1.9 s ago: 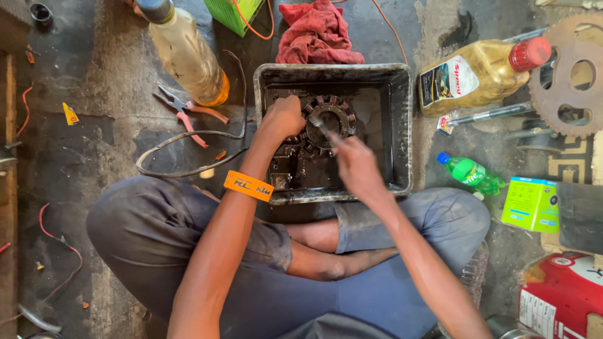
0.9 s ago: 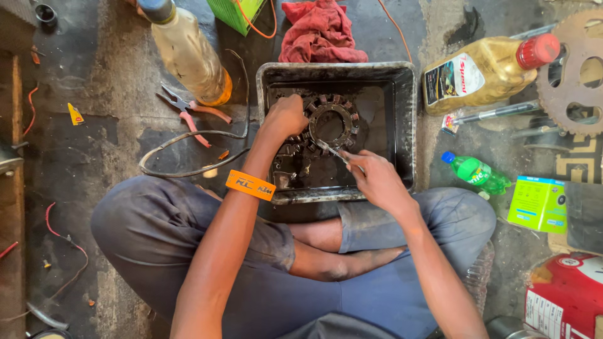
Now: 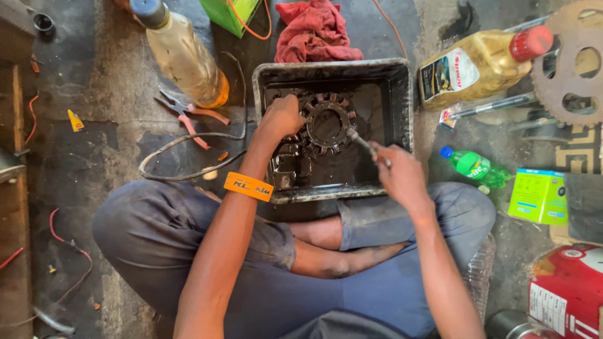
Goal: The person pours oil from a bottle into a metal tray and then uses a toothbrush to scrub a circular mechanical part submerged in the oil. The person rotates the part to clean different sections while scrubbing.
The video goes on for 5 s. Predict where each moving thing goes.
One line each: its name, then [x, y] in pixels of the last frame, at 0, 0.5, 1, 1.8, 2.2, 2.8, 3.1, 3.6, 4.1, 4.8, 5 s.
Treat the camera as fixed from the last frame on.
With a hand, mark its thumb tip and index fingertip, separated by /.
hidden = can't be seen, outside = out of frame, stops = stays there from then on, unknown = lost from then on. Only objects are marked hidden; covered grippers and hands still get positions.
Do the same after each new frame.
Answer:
toothbrush: [367, 147] [364, 144] [362, 146] [358, 147] [358, 132] [346, 121] [345, 124] [326, 129] [327, 146] [359, 167] [354, 159]
right hand: [377, 163]/[371, 154] [377, 158]/[373, 150] [367, 152]/[365, 145] [365, 155]/[364, 145] [363, 147]/[361, 127] [347, 146]/[344, 118] [347, 146]/[342, 115] [340, 152]/[326, 125] [339, 155]/[322, 132] [376, 174]/[363, 163] [365, 169]/[356, 156]

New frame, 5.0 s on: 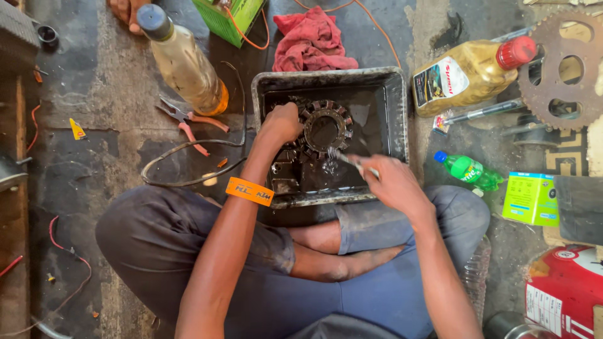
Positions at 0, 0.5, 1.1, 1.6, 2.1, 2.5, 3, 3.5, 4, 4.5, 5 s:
toothbrush: [353, 163] [347, 157] [363, 146] [363, 153] [362, 169] [361, 155] [371, 154] [374, 147] [366, 141] [359, 131] [363, 136]
circular metal stator with cable: [324, 130] [322, 125] [324, 128] [325, 124] [324, 123] [324, 125] [324, 120] [327, 123] [333, 108] stops
left hand: [296, 125]/[290, 117] [299, 125]/[291, 116] [300, 124]/[291, 116] [296, 123]/[290, 115] [298, 123]/[290, 115] [297, 121]/[291, 113] [321, 142]/[326, 127] [323, 148]/[328, 137] [324, 131]/[328, 127] [316, 130]/[324, 126] [316, 128]/[321, 125]
right hand: [364, 172]/[354, 160] [361, 171]/[357, 167] [370, 158]/[368, 155] [372, 164]/[370, 161] [372, 176]/[370, 172] [370, 164]/[368, 158] [377, 164]/[375, 155] [385, 160]/[378, 144] [374, 155]/[365, 145] [364, 151]/[360, 145] [369, 153]/[365, 150]

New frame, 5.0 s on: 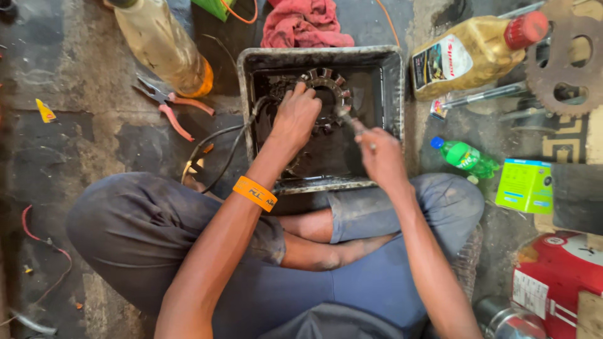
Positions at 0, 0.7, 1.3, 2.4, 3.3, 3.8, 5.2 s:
toothbrush: [356, 126] [348, 139] [340, 120] [331, 107] [320, 141] [353, 150] [349, 147]
circular metal stator with cable: [322, 98] [321, 100] [321, 107] stops
left hand: [308, 117]/[312, 114] [303, 112]/[316, 99] [300, 117]/[295, 82] [291, 105]/[296, 86] [289, 104]/[296, 88] [294, 102]/[297, 94] [313, 137]/[312, 130]
right hand: [362, 145]/[358, 141] [357, 154]/[354, 149] [347, 137]/[344, 133] [337, 133]/[332, 112] [334, 157]/[322, 137] [363, 164]/[360, 159] [358, 157]/[355, 152]

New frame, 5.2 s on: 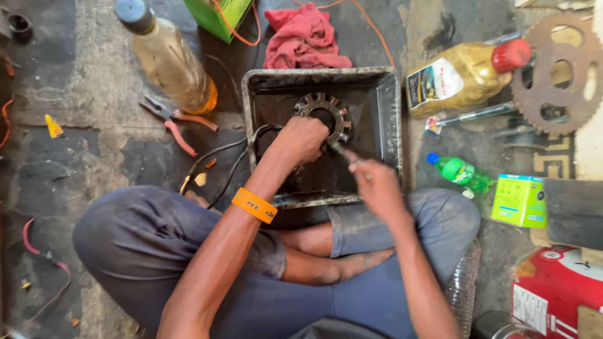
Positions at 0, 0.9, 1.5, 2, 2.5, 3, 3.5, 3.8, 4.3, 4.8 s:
toothbrush: [349, 156] [351, 150] [347, 154] [350, 152] [347, 152] [349, 147] [360, 145] [359, 165] [347, 144] [352, 141]
circular metal stator with cable: [321, 121] [315, 118] [313, 116] [310, 115] [312, 115] [311, 119] [310, 124] [317, 130] [320, 133] [319, 136]
left hand: [313, 147]/[312, 141] [301, 139]/[302, 134] [302, 127]/[303, 127] [319, 131]/[322, 124] [313, 139]/[319, 128] [312, 138]/[312, 134] [308, 146]/[307, 144] [321, 152]/[322, 151] [295, 120]/[297, 111] [298, 125]/[296, 113]
right hand: [357, 166]/[354, 162] [359, 159]/[355, 155] [358, 163]/[354, 159] [356, 160]/[352, 149] [353, 156]/[355, 155] [356, 159]/[353, 152] [364, 162]/[361, 158] [367, 175]/[366, 169] [351, 157]/[349, 151] [357, 152]/[353, 139]

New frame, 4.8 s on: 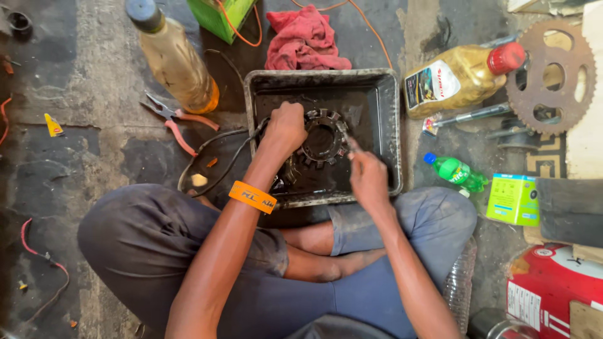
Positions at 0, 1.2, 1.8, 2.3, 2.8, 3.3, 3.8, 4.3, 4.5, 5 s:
toothbrush: [351, 143] hidden [376, 155] [334, 133] [336, 129] [332, 134] [331, 119] [362, 168] [355, 178] [356, 153]
right hand: [356, 154]/[353, 141] [350, 122]/[345, 119] [381, 161]/[384, 162] [340, 142]/[337, 130] [338, 146]/[335, 127] [339, 148]/[335, 137] [343, 131]/[335, 115] [365, 168]/[361, 162] [364, 186]/[365, 181] [364, 162]/[356, 149]

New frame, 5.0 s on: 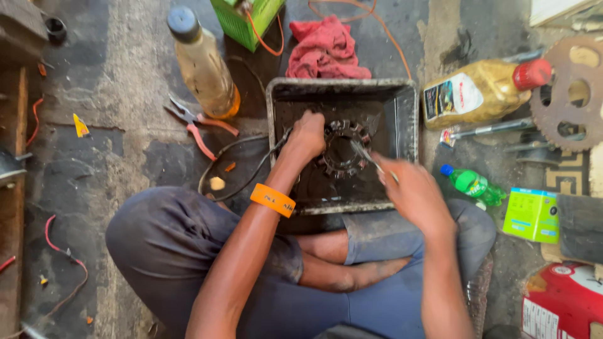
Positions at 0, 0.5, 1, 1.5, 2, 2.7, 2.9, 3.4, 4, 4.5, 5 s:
toothbrush: [373, 161] [337, 144] [350, 136] [350, 139] [358, 136] [373, 184] [375, 183] [370, 174] [368, 146] [360, 153] [336, 147]
circular metal stator with cable: [342, 149] [344, 146] [341, 145] [342, 147] [340, 147] [341, 146] [343, 139] [338, 124] stops
left hand: [315, 139]/[318, 125] [317, 139]/[317, 124] [317, 141]/[316, 126] [318, 142]/[316, 126] [319, 142]/[317, 126] [334, 141]/[334, 117] [332, 130]/[321, 110] [325, 121]/[307, 108] [323, 118]/[309, 108] [324, 120]/[309, 105] [316, 110]/[309, 104]
right hand: [381, 171]/[373, 157] [348, 156]/[341, 140] [352, 155]/[348, 140] [358, 154]/[354, 139] [359, 152]/[354, 140] [379, 190]/[377, 183] [383, 186]/[381, 183] [375, 177]/[371, 167] [366, 159]/[359, 160] [366, 167]/[361, 163] [348, 160]/[340, 146]

